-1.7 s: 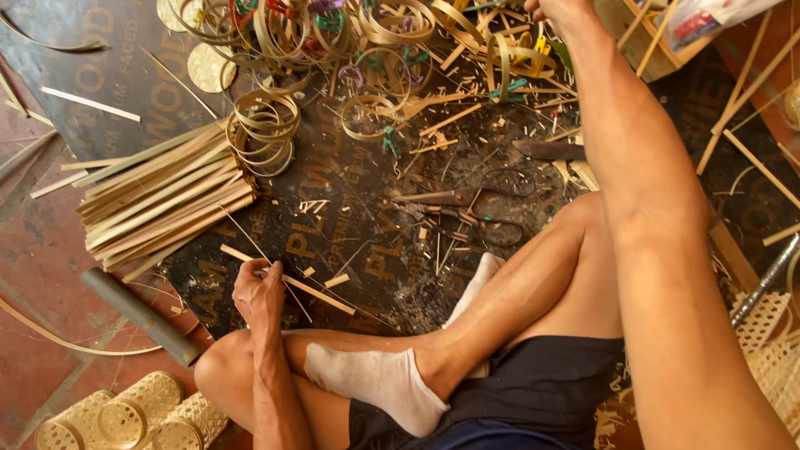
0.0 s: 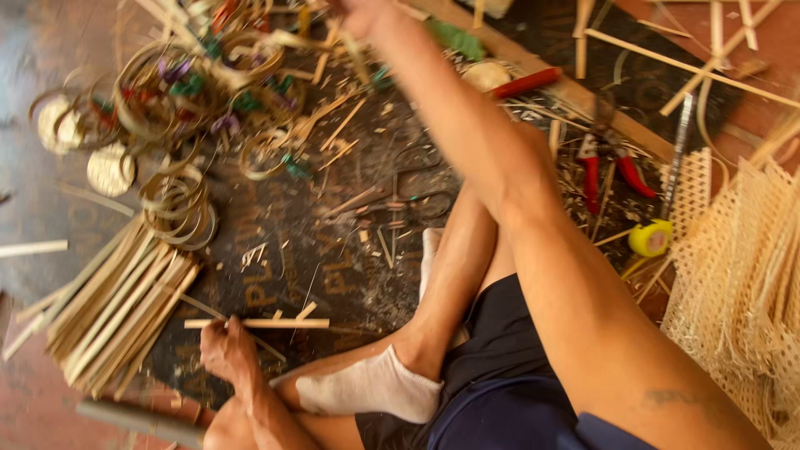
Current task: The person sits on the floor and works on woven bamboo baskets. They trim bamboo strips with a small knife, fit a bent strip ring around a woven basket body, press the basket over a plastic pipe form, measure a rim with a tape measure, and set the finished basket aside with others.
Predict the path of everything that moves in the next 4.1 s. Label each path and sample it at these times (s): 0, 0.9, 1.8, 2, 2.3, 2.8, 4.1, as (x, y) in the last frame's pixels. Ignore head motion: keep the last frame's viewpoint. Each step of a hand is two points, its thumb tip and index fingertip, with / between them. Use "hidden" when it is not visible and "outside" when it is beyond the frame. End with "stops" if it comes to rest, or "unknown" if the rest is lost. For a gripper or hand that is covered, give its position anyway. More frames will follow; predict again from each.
long thin bamboo strip: (354, 56) (350, 154) (197, 399) (206, 416) (200, 409) (191, 423) (232, 433)
red-handled knife: (502, 91) (502, 91) (502, 91) (502, 91) (480, 64) (443, 262) (468, 365)
left hand: (233, 318)/(221, 322) (323, 287)/(326, 280) (354, 326)/(342, 316) (352, 357)/(336, 347) (346, 362)/(328, 354) (336, 392)/(314, 375) (378, 421)/(358, 395)
right hand: outside (349, 249)/(334, 254) (424, 169)/(416, 167) (449, 96)/(439, 83) (448, 78)/(447, 70) (451, 265)/(405, 249) (481, 385)/(429, 358)

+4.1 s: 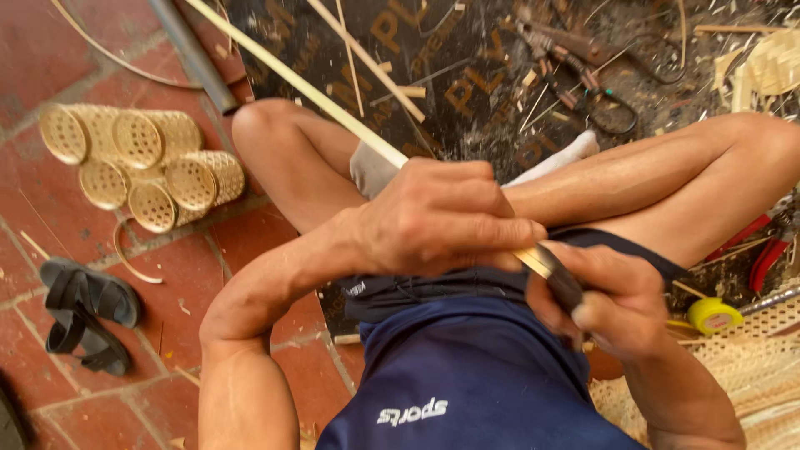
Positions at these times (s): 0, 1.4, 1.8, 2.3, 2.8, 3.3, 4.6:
long thin bamboo strip: (369, 138) (545, 254) (581, 288) (692, 198) (608, 58) (608, 115) (562, 28)
red-handled knife: (570, 294) hidden hidden (555, 249) (587, 250) (601, 298) (596, 255)
left hand: (513, 262)/(531, 226) (474, 152)/(474, 138) (445, 134)/(442, 112) (479, 180)/(492, 150) (475, 165)/(479, 155) (506, 226)/(518, 238) (499, 109)/(505, 91)
right hand: (592, 320)/(556, 258) (615, 358)/(602, 298) (592, 288)/(562, 249) (565, 216)/(527, 201) (571, 214)/(581, 173) (570, 168)/(559, 138) (518, 67)/(526, 62)

